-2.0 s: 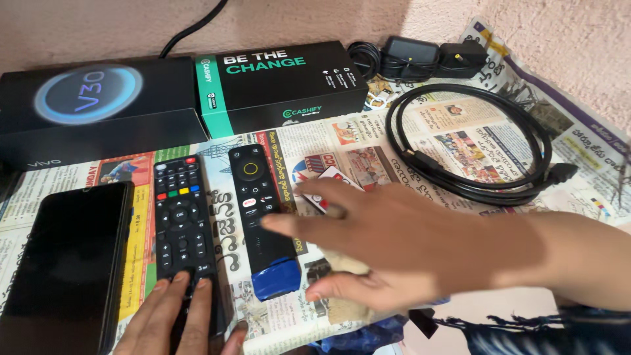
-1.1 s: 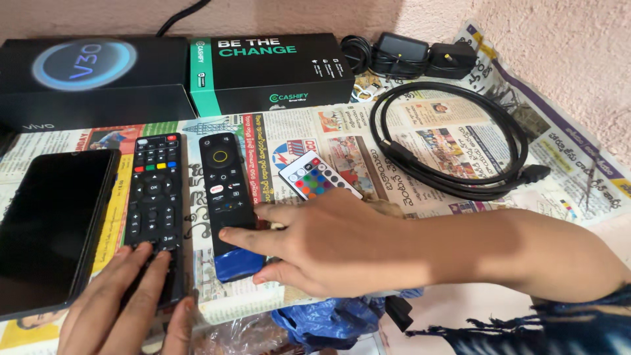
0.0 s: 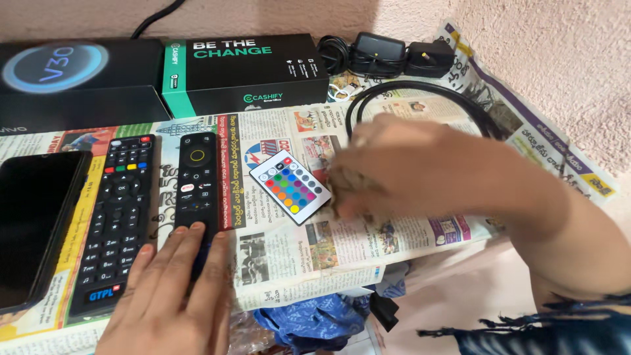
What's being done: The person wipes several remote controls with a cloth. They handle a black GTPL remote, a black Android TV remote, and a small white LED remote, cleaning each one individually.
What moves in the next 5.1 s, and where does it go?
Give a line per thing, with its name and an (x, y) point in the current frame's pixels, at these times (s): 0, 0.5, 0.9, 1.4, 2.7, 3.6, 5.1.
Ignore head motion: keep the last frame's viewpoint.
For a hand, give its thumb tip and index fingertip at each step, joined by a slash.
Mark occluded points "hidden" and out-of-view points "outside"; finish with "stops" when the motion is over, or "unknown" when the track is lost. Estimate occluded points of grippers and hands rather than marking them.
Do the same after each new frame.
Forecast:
beige cloth: (350, 177) (395, 162) (462, 68) (395, 120) (559, 40) (424, 129) (303, 237)
small white LED remote: (290, 187) (290, 187) (298, 191) (315, 189) hidden (375, 196) (271, 175)
black Android TV remote with blue end: (196, 202) (206, 186) stops
left hand: (225, 285)/(220, 234) (279, 260)/(253, 210) (337, 217)/(288, 142) (341, 205)/(334, 85) (497, 54)/(514, 28) (390, 170)/(405, 139) (246, 229)/(296, 200)
right hand: (350, 216)/(336, 174) (412, 183)/(387, 155) (470, 79)/(466, 37) (391, 167)/(380, 119) (525, 88)/(556, 25) (437, 159)/(433, 111) (295, 282)/(264, 235)

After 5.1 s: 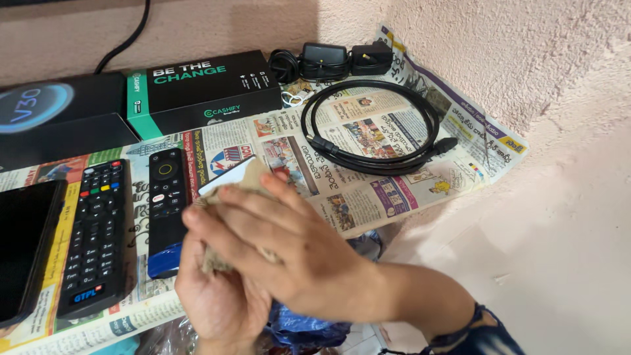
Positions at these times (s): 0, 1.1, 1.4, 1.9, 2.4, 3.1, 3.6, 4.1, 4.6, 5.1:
beige cloth: (237, 212) (106, 279) outside outside outside outside outside outside outside outside
small white LED remote: (227, 179) (146, 328) outside outside outside outside outside outside outside outside
left hand: (196, 219)/(237, 189) (85, 337)/(135, 274) outside/(39, 313) outside outside outside outside outside outside outside
right hand: (235, 250)/(201, 213) (121, 334)/(87, 294) outside outside outside outside outside outside outside outside

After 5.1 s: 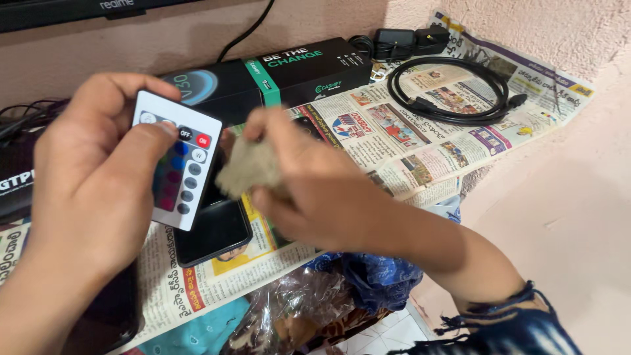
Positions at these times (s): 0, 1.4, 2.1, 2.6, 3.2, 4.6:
beige cloth: (248, 168) (193, 154) (187, 162) (192, 154) (199, 208) (191, 218)
small white LED remote: (175, 160) (174, 209) (161, 163) (172, 168) (168, 178) (174, 186)
black smartphone: (212, 222) (212, 222) (226, 219) (233, 218) (216, 190) (212, 179)
left hand: (162, 125)/(171, 103) (197, 249)/(162, 136) (170, 187)/(167, 162) (171, 192)/(178, 129) (174, 202)/(185, 156) (174, 228)/(179, 147)
right hand: (257, 182)/(255, 127) (217, 163)/(192, 154) (226, 161)/(182, 154) (226, 157)/(194, 156) (229, 211)/(203, 206) (221, 227)/(195, 228)

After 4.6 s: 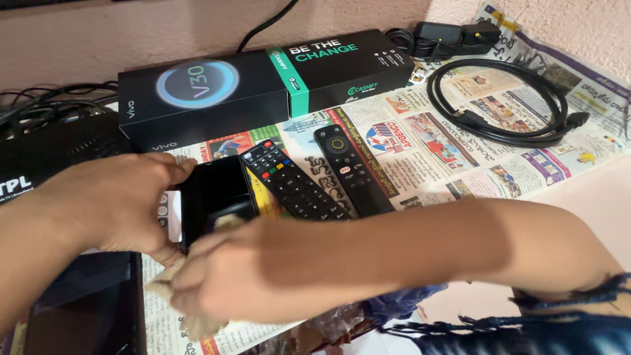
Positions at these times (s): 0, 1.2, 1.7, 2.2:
beige cloth: (187, 291) (339, 280) hidden hidden
small white LED remote: (172, 215) (266, 234) (303, 245) (299, 247)
black Android TV remote with blue end: (353, 176) (363, 185) (358, 182) (355, 183)
black GTPL remote: (296, 189) (294, 206) (308, 203) (305, 205)
black smartphone: (217, 207) (213, 187) stops
left hand: (170, 271)/(179, 165) (284, 281)/(256, 173) (346, 278)/(297, 177) (339, 276)/(287, 186)
right hand: (226, 302)/(192, 304) (360, 299)/(333, 265) (364, 240)/(355, 175) (398, 241)/(350, 184)

